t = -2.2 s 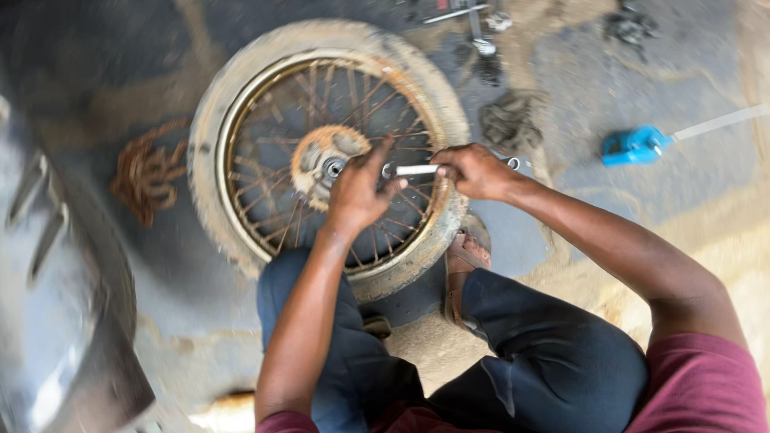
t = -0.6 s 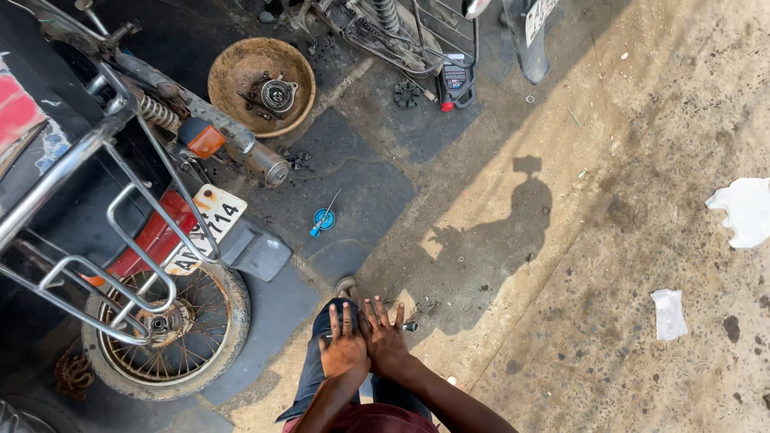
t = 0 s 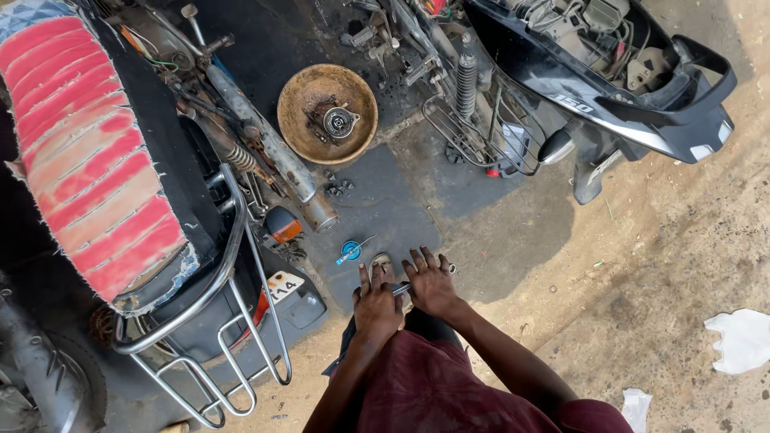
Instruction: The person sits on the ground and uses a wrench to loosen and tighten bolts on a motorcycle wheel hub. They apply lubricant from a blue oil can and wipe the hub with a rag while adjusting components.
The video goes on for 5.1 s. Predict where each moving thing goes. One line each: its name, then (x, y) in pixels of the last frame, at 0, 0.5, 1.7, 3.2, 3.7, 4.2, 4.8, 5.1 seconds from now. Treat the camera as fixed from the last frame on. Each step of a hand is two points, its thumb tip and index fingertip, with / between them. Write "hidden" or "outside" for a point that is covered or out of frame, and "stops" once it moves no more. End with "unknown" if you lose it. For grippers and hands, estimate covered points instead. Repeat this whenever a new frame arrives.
silver ring wrench: (409, 285) (379, 257) (404, 269) (233, 388) (229, 257) (249, 191) (259, 233) (264, 253)
left hand: (403, 298)/(387, 288) (373, 248)/(367, 260) (399, 289)/(400, 302) (241, 410)/(246, 404) (205, 323)/(196, 315) (203, 328)/(188, 330) (267, 270)/(263, 260) (270, 273)/(266, 260)
right hand: (408, 293)/(403, 258) (387, 265)/(380, 260) (408, 263)/(395, 242) (308, 390)/(312, 382) (229, 258)/(221, 258) (242, 188)/(240, 181) (267, 244)/(269, 235) (297, 256)/(294, 244)

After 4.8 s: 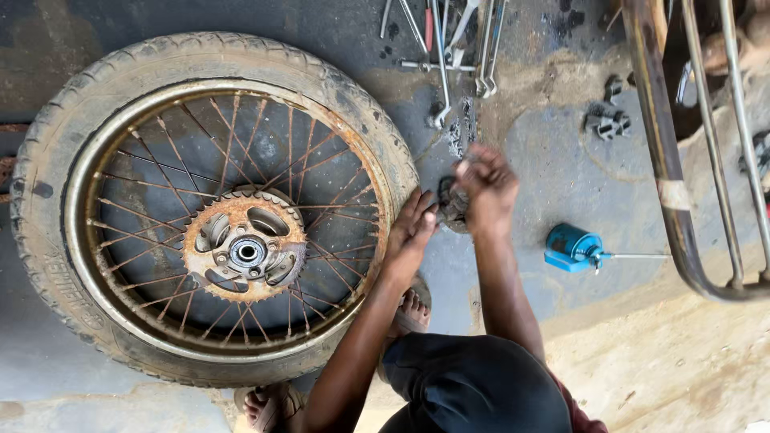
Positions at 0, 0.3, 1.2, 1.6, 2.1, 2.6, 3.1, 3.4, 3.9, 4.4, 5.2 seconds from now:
silver ring wrench: (440, 127) (420, 175) (425, 250) (360, 210) (337, 222) (272, 188) (212, 234) (188, 232) (316, 280) (345, 226) (347, 225)
dirty grey rag: (452, 204) (473, 192) (449, 108) (337, 243) (331, 182) (291, 249) (335, 263) (419, 214) (440, 200) stops
left hand: (429, 220)/(415, 190) (420, 223)/(411, 190) (394, 317)/(397, 282) (365, 283)/(369, 251) (353, 307)/(341, 280) (311, 270)/(299, 266) (200, 225)/(214, 213) (185, 231)/(181, 206) (272, 251)/(286, 240) (182, 312)/(188, 284) (231, 244)/(238, 225)
right hand: (464, 164)/(476, 145) (475, 208)/(488, 183) (459, 102)/(474, 85) (336, 216)/(365, 168) (305, 125)/(318, 139) (277, 227)/(265, 202) (315, 263)/(312, 250) (423, 173)/(424, 174) (335, 208)/(313, 240) (347, 234)/(337, 217) (356, 245)/(348, 226)

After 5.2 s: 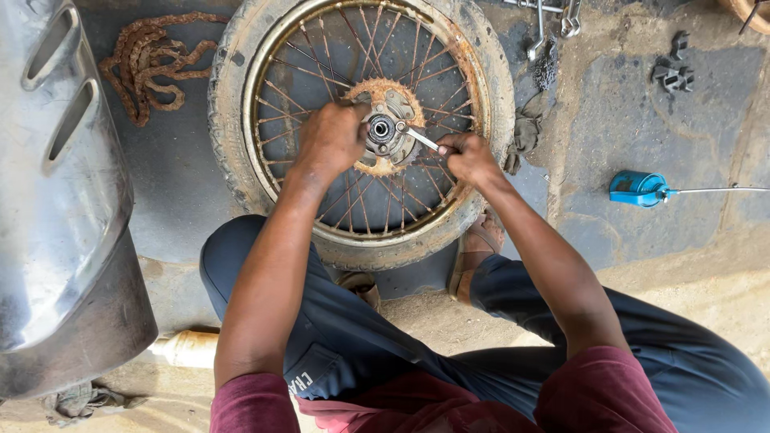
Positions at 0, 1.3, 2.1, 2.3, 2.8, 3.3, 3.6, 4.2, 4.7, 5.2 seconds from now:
silver ring wrench: (440, 148) (446, 157) (453, 146) (455, 128) (458, 127) (452, 118) (447, 129) (458, 131) (454, 128) (460, 120)
left hand: (365, 129)/(372, 116) (419, 149)/(425, 142) (427, 138)/(422, 141) (420, 123)/(420, 126) (423, 126)/(419, 124) (437, 114)/(431, 95) (432, 132)/(440, 122) (447, 128)/(447, 118) (417, 107)/(429, 68) (385, 158)/(358, 60)
right hand: (448, 165)/(439, 151) (531, 193)/(533, 176) (544, 211)/(566, 208) (547, 138)/(560, 110) (485, 149)/(500, 139) (465, 136)/(455, 124) (459, 127)/(460, 132) (464, 127)/(474, 138) (457, 127)/(462, 127) (430, 117)/(451, 124)

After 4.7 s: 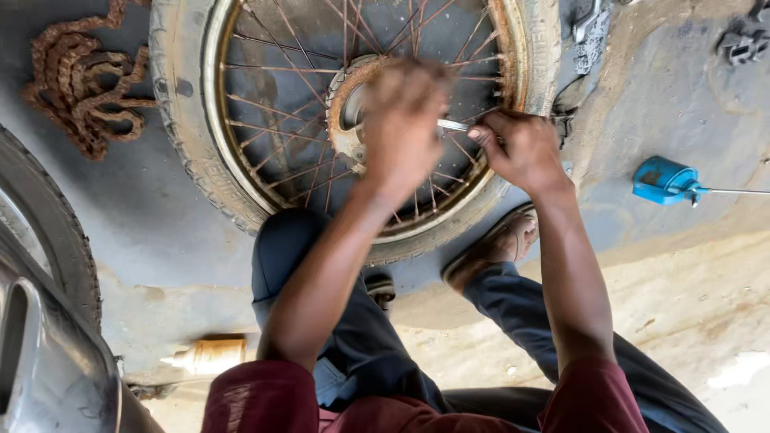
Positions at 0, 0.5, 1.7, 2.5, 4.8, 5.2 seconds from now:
silver ring wrench: (472, 130) (479, 119) (473, 138) (371, 107) hidden hidden
left hand: (430, 118)/(447, 74) (389, 166)/(354, 51) (378, 139)/(369, 40) (397, 139)/(365, 42) unknown
right hand: (475, 131)/(481, 129) (443, 116)/(468, 121) (611, 149)/(582, 139) (575, 194)/(544, 148) (488, 133)/(472, 122) (472, 158)/(467, 149)

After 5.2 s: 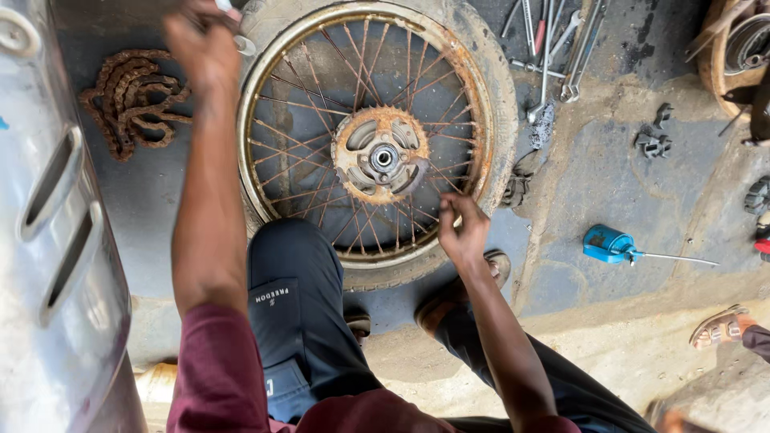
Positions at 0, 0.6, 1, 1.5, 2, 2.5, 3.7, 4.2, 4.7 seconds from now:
silver ring wrench: hidden (416, 170) (438, 184) (441, 181) (441, 187) (446, 177) (448, 180) (458, 158) (445, 94)
right hand: (449, 201)/(444, 194) (428, 191)/(427, 188) (466, 200)/(444, 184) (456, 192)/(444, 177) (461, 201)/(450, 187) (488, 164)/(475, 181) (538, 250)/(543, 227) (551, 269)/(563, 249) (507, 63)/(510, 49)

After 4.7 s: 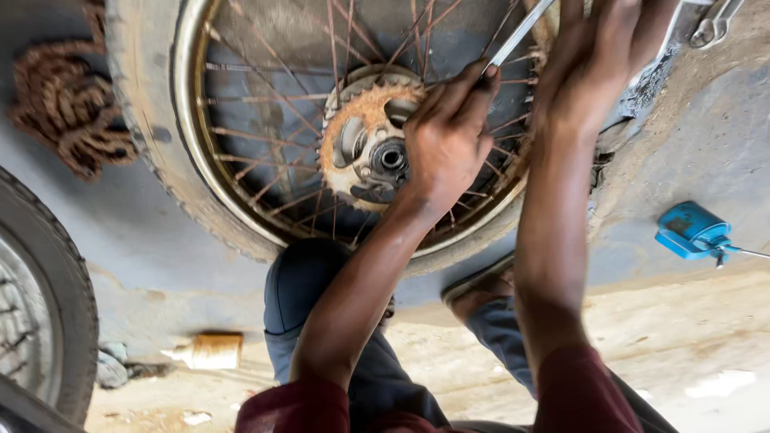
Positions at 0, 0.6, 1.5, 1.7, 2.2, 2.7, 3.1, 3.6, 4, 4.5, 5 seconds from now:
silver ring wrench: (496, 60) (566, 126) (491, 151) (497, 139) (505, 139) (511, 137) (514, 141) (524, 156) (496, 209) (517, 153) (510, 153)
rusty sprocket with hub carrier: (383, 149) (383, 149) (383, 149) (383, 149) (383, 149) (383, 149) (383, 149) (383, 149) (370, 155) (375, 129) (376, 127)
left hand: (472, 110)/(491, 75) (406, 93)/(411, 74) (398, 146)/(414, 130) (400, 140)/(416, 128) (435, 138)/(444, 84) (475, 147)/(481, 128) (476, 153)/(498, 133) (488, 163)/(514, 144) (463, 225)/(513, 212) (512, 145)/(539, 124) (564, 161)/(515, 156)
right hand: outside (701, 129)/(636, 144) (582, 131)/(543, 158) (578, 93)/(553, 129) (564, 90)/(554, 125) (620, 115)/(606, 136) (603, 111)/(582, 147) (637, 138)/(597, 173) (686, 210)/(610, 202) (487, 118)/(496, 93) (422, 143)/(439, 122)

